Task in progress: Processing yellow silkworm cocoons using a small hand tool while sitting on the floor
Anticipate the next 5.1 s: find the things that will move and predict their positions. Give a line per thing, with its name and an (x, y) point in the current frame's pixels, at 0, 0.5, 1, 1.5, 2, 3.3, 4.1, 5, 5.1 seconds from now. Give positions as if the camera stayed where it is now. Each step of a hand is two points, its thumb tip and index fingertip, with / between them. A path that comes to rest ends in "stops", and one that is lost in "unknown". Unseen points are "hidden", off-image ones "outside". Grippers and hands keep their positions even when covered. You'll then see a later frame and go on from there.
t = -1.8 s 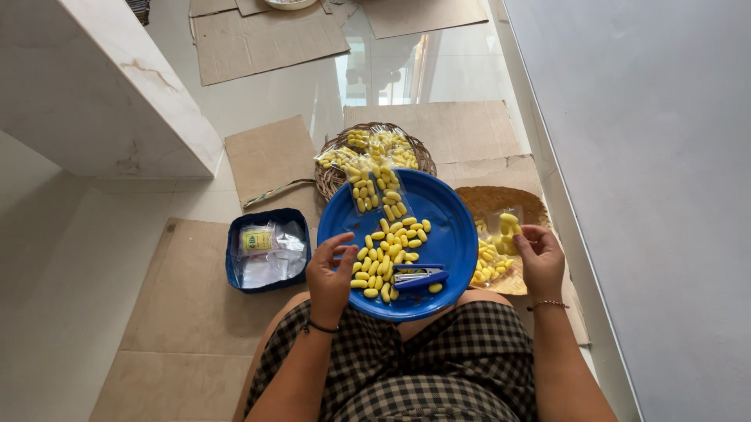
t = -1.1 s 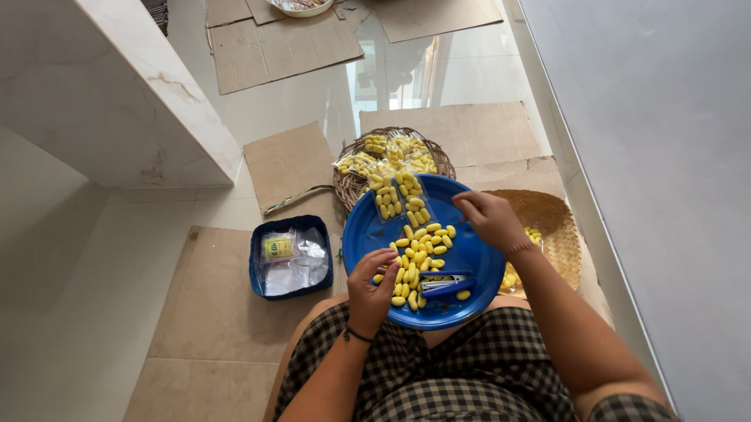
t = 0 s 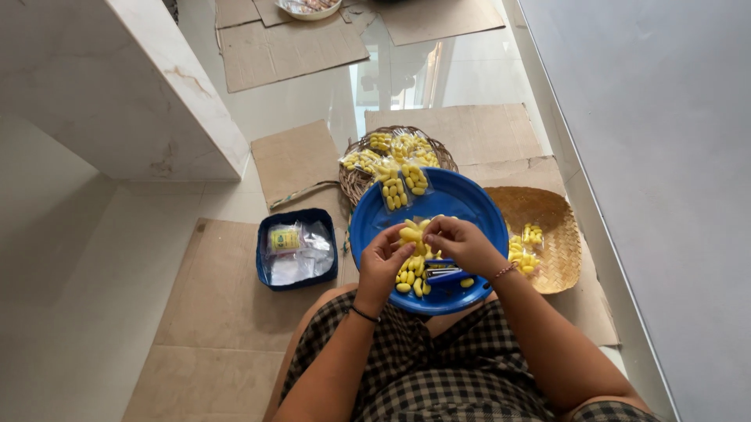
clear packet of yellow cocoons: (413, 237) (413, 273) (415, 281) (413, 279) (421, 285) (406, 274) (412, 267) (411, 263) (410, 271)
left hand: (414, 244)/(402, 223) (412, 263)/(409, 258) (413, 268)/(411, 264) (405, 262)/(411, 265) (424, 274)/(424, 265) (416, 267)/(413, 259) (422, 263)/(420, 258) (434, 286)/(421, 242) (433, 287)/(426, 256)
right hand: (427, 238)/(424, 238) (415, 276)/(420, 271) (421, 262)/(418, 261) (424, 265)/(424, 263) (421, 270)/(424, 268) (445, 288)/(442, 248) (439, 277)/(433, 252) (435, 281)/(433, 259) (437, 284)/(433, 262)

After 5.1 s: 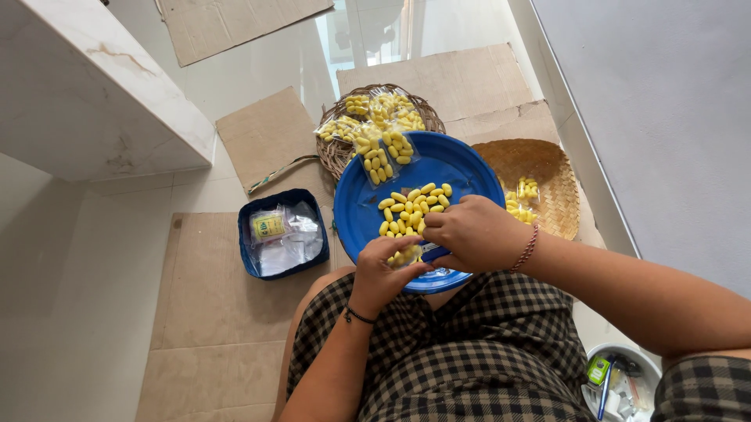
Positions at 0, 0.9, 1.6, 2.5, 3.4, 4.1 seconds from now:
blue stapler: (435, 251) (437, 244) (432, 242) (433, 241) (443, 222) (452, 222)
clear packet of yellow cocoons: (404, 253) (402, 248) (402, 247) (404, 249) (393, 234) (426, 247)
left hand: (430, 265)/(418, 234) (421, 246)/(415, 229) (417, 241)/(419, 236) (424, 252)/(417, 229) (391, 230)/(385, 209) (439, 247)/(432, 229)
right hand: (434, 263)/(427, 239) (432, 255)/(433, 232) (425, 258)/(422, 231) (428, 256)/(419, 231) (434, 240)/(435, 208) (436, 264)/(440, 250)

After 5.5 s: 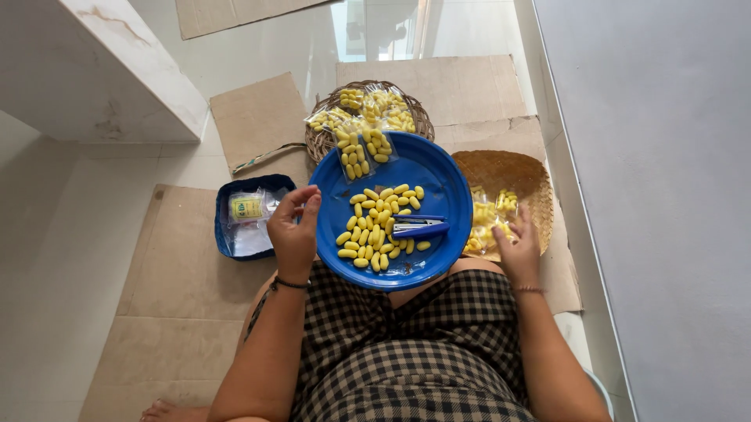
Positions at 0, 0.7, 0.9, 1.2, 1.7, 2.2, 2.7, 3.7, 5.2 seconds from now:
clear packet of yellow cocoons: (353, 159) (353, 159) (354, 159) (350, 162) (346, 176) (380, 244) (377, 238) (372, 252) (364, 240)
left hand: (317, 195)/(315, 188) (348, 131)/(343, 134) (347, 134)/(345, 135) (342, 137)/(341, 137) (344, 150)/(343, 151) (386, 226)/(385, 226) (394, 256)/(378, 209) (382, 240)/(380, 229) (375, 237)/(371, 229)
right hand: (492, 225)/(522, 206) (454, 284)/(455, 263) (455, 283)/(454, 264) (454, 282)/(453, 267) (469, 278)/(468, 264) (407, 236)/(405, 213) (395, 232)/(393, 229) (383, 232)/(381, 232) (407, 240)/(406, 209)

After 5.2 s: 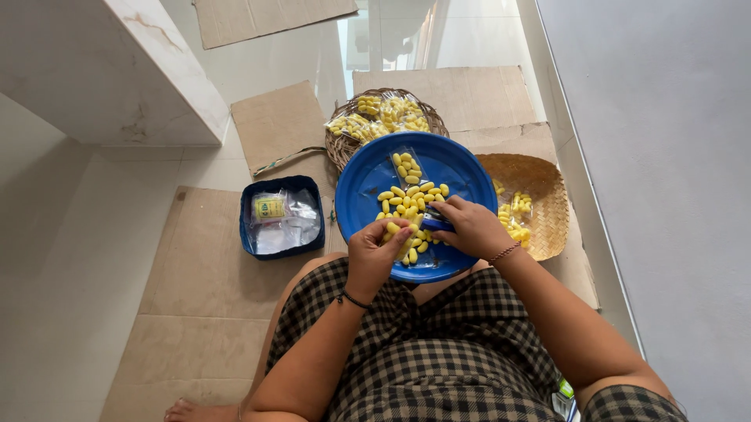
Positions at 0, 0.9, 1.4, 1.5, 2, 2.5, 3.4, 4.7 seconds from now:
blue stapler: (439, 222) (436, 235) (434, 236) (435, 236) (434, 236) (434, 239) (431, 240) (435, 229)
clear packet of yellow cocoons: (400, 231) (405, 239) (405, 239) (406, 240) (402, 242) (404, 243) (402, 245) (404, 215)
left hand: (411, 228)/(406, 221) (421, 236)/(418, 225) (420, 237)/(420, 228) (421, 238)/(420, 229) (419, 235)/(417, 221) (421, 237)/(421, 225) (426, 250)/(420, 225) (405, 214)/(392, 197)
right hand: (433, 236)/(432, 205) (438, 247)/(432, 221) (439, 247)/(433, 222) (438, 247)/(433, 224) (429, 246)/(434, 226) (434, 255)/(429, 223) (430, 251)/(426, 228) (421, 240)/(422, 216)

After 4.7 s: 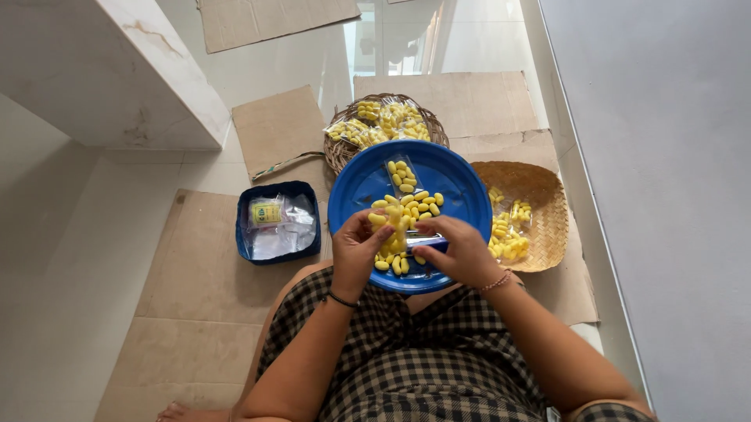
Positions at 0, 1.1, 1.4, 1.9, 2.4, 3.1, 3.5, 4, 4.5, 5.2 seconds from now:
clear packet of yellow cocoons: (391, 229) (433, 236) (436, 236) (535, 198) (508, 216) stops
clear packet of yellow cocoons: (401, 176) (401, 176) (401, 176) (401, 176) (401, 176) (409, 202) (402, 222) (402, 240) (401, 246) (398, 244)
left hand: (395, 226)/(383, 208) (436, 236)/(429, 218) (438, 236)/(430, 216) (380, 165)/(382, 151) (392, 162)/(391, 161) (395, 198)/(403, 193) (406, 222)/(391, 191) (405, 235)/(398, 224) (398, 233)/(397, 227) (393, 223)/(402, 225)
right hand: (412, 252)/(413, 228) (436, 256)/(443, 248) (439, 256)/(440, 256) (534, 213)/(540, 210) (525, 230)/(543, 209) (424, 229)/(431, 179) (407, 222)/(405, 208) (403, 233)/(404, 227) (409, 232)/(402, 228) (407, 245)/(406, 235)

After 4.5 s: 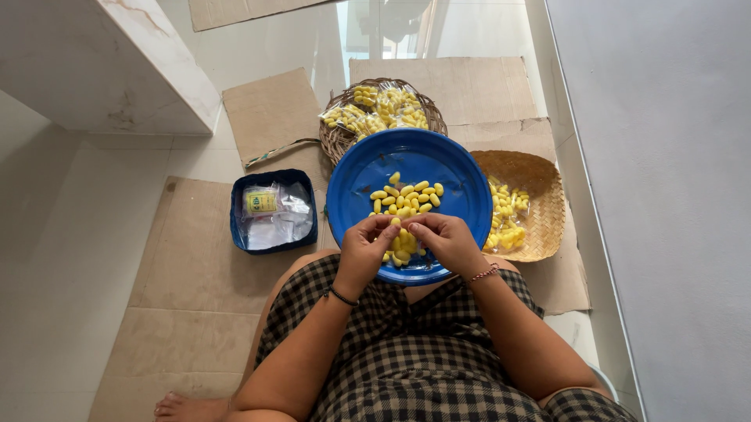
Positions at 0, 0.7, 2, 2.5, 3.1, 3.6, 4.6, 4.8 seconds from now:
blue stapler: (425, 234) (425, 234) (425, 234) hidden hidden hidden (451, 225) (444, 237)
clear packet of yellow cocoons: (401, 238) (399, 237) (392, 232) (401, 242) (406, 247) (402, 248) (386, 235) (391, 237)
left hand: (398, 225)/(398, 219) (393, 215)/(403, 217) (404, 233)/(393, 206) (400, 219)/(400, 216) (403, 223)/(404, 217) (413, 234)/(410, 224) (403, 232)/(402, 219) (405, 233)/(406, 222)
right hand: (410, 225)/(402, 220) (408, 238)/(408, 228) (418, 215)/(420, 198) (413, 223)/(413, 225) (411, 225)/(412, 224) (411, 226)/(412, 226) (439, 245)/(433, 209) (440, 257)/(429, 213)

